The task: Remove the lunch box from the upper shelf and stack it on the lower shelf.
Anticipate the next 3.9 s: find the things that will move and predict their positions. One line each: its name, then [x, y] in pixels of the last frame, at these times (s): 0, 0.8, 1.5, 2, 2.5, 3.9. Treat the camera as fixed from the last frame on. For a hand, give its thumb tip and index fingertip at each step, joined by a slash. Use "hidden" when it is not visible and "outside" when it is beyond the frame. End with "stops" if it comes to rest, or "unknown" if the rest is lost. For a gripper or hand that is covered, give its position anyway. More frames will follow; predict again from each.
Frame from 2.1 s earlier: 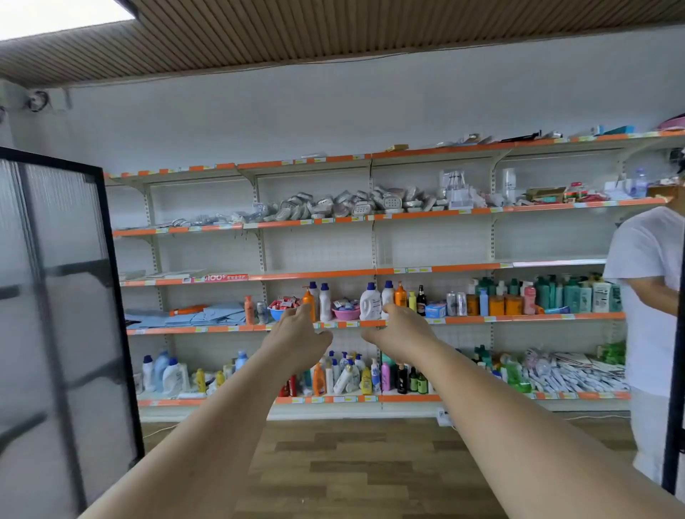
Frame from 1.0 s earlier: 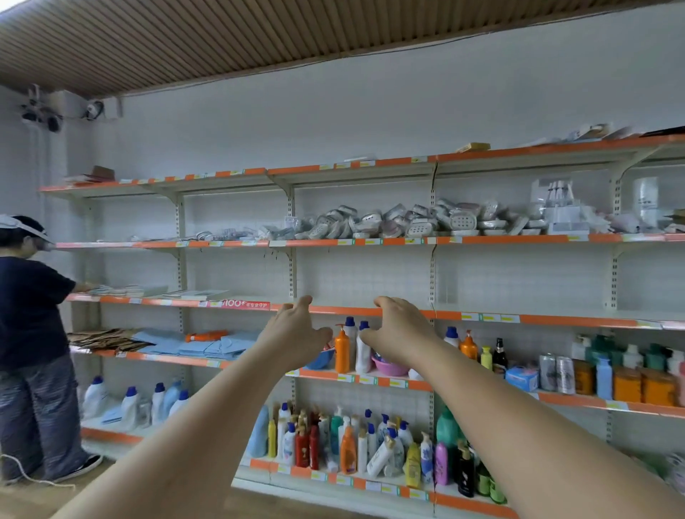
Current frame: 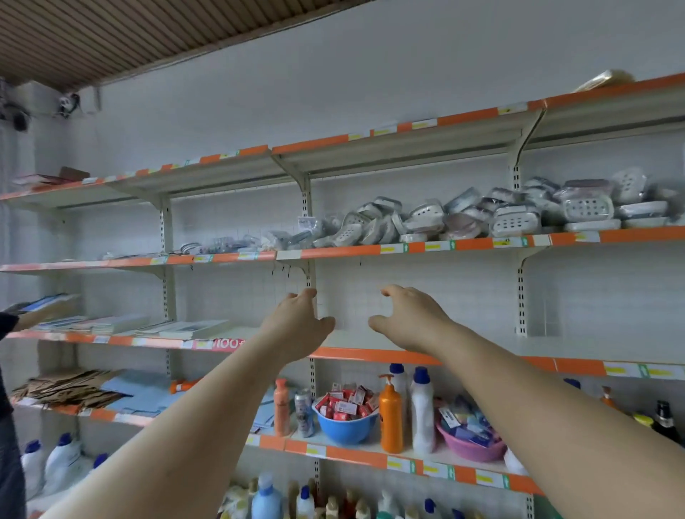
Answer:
wrapped blue-lidded white box: hidden [290, 242] [290, 242] [297, 241] [290, 235] [282, 295]
wrapped blue-lidded white box: hidden hidden [313, 233] [320, 230] [318, 231] [310, 290]
left hand: [332, 312]/[314, 281] [278, 270]/[274, 255] [300, 244]/[296, 234] [302, 245]/[296, 241] [298, 234]/[290, 237] [284, 309]/[283, 294]
right hand: [369, 312]/[381, 285] [293, 261]/[304, 248] [311, 231]/[318, 223] [315, 225]/[326, 219] [313, 225]/[324, 225] [307, 303]/[319, 286]

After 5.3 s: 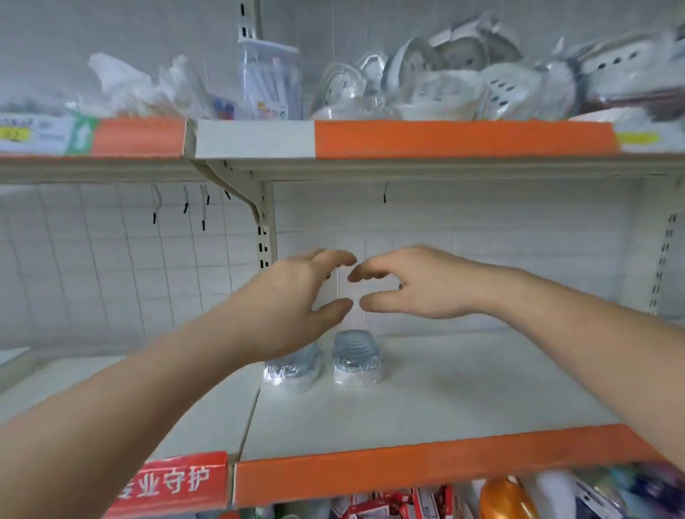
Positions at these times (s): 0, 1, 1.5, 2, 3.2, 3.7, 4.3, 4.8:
wrapped green-lidded white box: [348, 110] [377, 116] [366, 109] [343, 41] [294, 423] [308, 399] [303, 408] [303, 408]
wrapped blue-lidded white box: [441, 95] [435, 96] [414, 98] [524, 42] [361, 411] [366, 391] [376, 390] [376, 390]
left hand: [359, 292]/[366, 246] [384, 126]/[359, 100] [380, 82]/[353, 77] [297, 5]/[313, 59] [321, 439]/[282, 376] [327, 428]/[315, 379] [356, 346]/[343, 303] [469, 62]/[463, 24]
right hand: [352, 294]/[337, 270] [402, 127]/[403, 107] [405, 94]/[407, 74] outside [338, 433]/[359, 375] [349, 409]/[360, 368] [371, 341]/[370, 319] [504, 37]/[500, 60]

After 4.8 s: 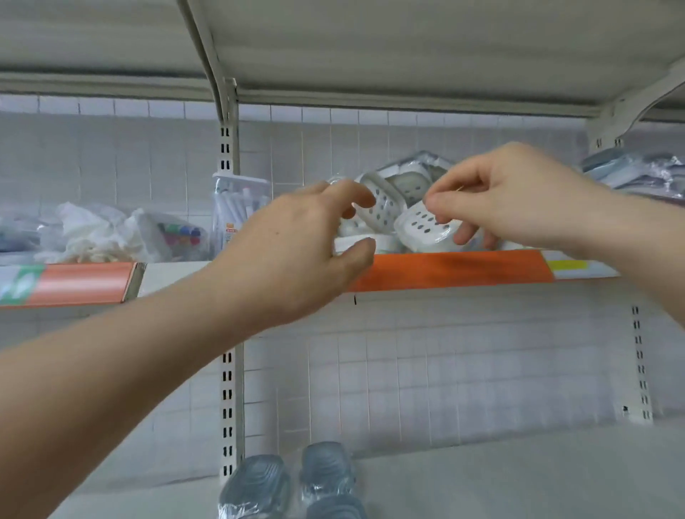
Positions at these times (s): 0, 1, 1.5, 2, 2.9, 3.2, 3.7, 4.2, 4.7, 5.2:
wrapped blue-lidded white box: [380, 201] [383, 197] [401, 140] [316, 453] [270, 464] [256, 474] stops
wrapped blue-lidded white box: [430, 228] [422, 225] [496, 173] [475, 453] [323, 454] [328, 447] stops
wrapped blue-lidded white box: [309, 215] [309, 215] [309, 215] [309, 215] [309, 215] [309, 215] [309, 215] [307, 230] stops
left hand: [386, 228]/[384, 190] [389, 205]/[360, 182] [405, 176]/[387, 111] outside/[293, 464] [283, 468]/[289, 417] [340, 377]/[363, 336] [339, 202]/[340, 179] [335, 230]/[336, 200] [318, 206]/[302, 190] [328, 211]/[299, 191]
right hand: [420, 200]/[420, 216] [421, 218]/[425, 191] [501, 180]/[521, 104] outside/[525, 442] [308, 448]/[301, 421] [343, 355]/[322, 340] [373, 189]/[363, 185] [350, 182]/[349, 184] [335, 186]/[340, 184] [336, 175]/[344, 150]

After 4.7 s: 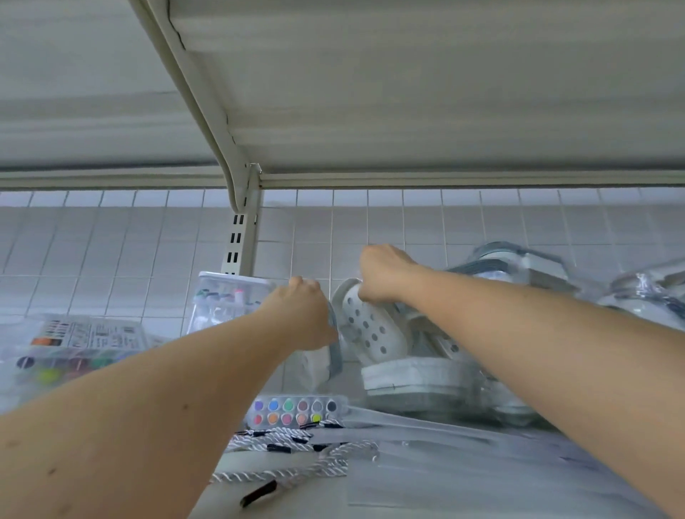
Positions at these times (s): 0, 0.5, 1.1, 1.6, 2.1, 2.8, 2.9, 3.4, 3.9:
wrapped blue-lidded white box: [319, 348] [321, 356] [328, 293] [314, 328] hidden outside outside outside outside
wrapped blue-lidded white box: [372, 321] [370, 299] [386, 211] [419, 210] hidden hidden outside outside outside
left hand: [339, 317]/[320, 291] [353, 324]/[314, 293] [332, 264]/[298, 227] [314, 297]/[269, 247] unknown
right hand: [366, 287]/[373, 284] [365, 274]/[379, 238] [400, 199]/[431, 147] [444, 208]/[498, 139] unknown

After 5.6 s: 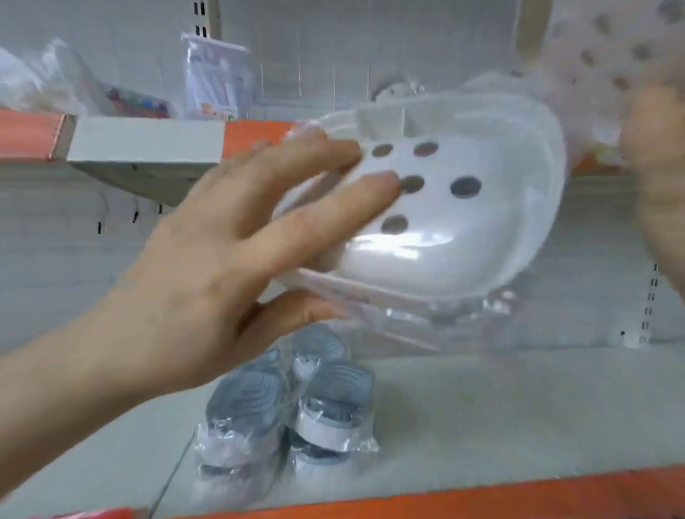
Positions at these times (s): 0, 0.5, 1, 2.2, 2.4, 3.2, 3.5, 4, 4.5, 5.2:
wrapped blue-lidded white box: hidden [237, 296] [252, 333] hidden hidden [250, 324] stops
wrapped blue-lidded white box: hidden [373, 289] [312, 323] [317, 318] stops
wrapped green-lidded white box: hidden hidden hidden [402, 130] [388, 137] [380, 117] [353, 101] [393, 22] [290, 242] [264, 377]
wrapped blue-lidded white box: hidden [485, 99] [485, 99] [492, 104] [475, 108] [446, 100] [434, 91] outside [490, 213] [318, 354]

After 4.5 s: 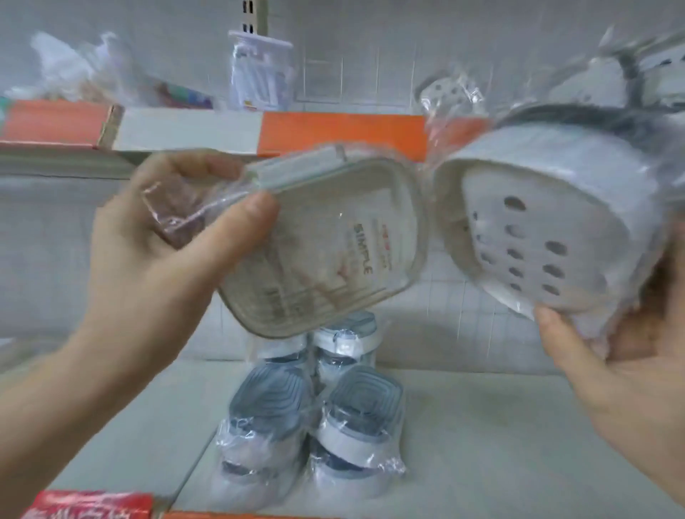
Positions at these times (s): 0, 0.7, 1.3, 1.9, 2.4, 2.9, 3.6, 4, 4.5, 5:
wrapped green-lidded white box: [321, 241] [289, 378] [274, 386] [265, 396] stops
wrapped blue-lidded white box: [551, 219] [344, 361] [348, 384] [317, 370] hidden hidden hidden hidden hidden hidden
wrapped blue-lidded white box: hidden [591, 90] [591, 90] [591, 90] [591, 90] [596, 89] [603, 88] [567, 72] outside [562, 357]
left hand: [273, 176]/[247, 151] [255, 353]/[260, 344] [251, 371]/[259, 364] [294, 311]/[304, 294] outside [654, 82]/outside [657, 70]/[625, 11] [625, 6]/outside outside [611, 384]/[585, 314]
right hand: [588, 319]/[607, 235] [356, 404]/[359, 341] [359, 360]/[380, 338] [389, 332]/[386, 317] outside outside outside outside outside outside

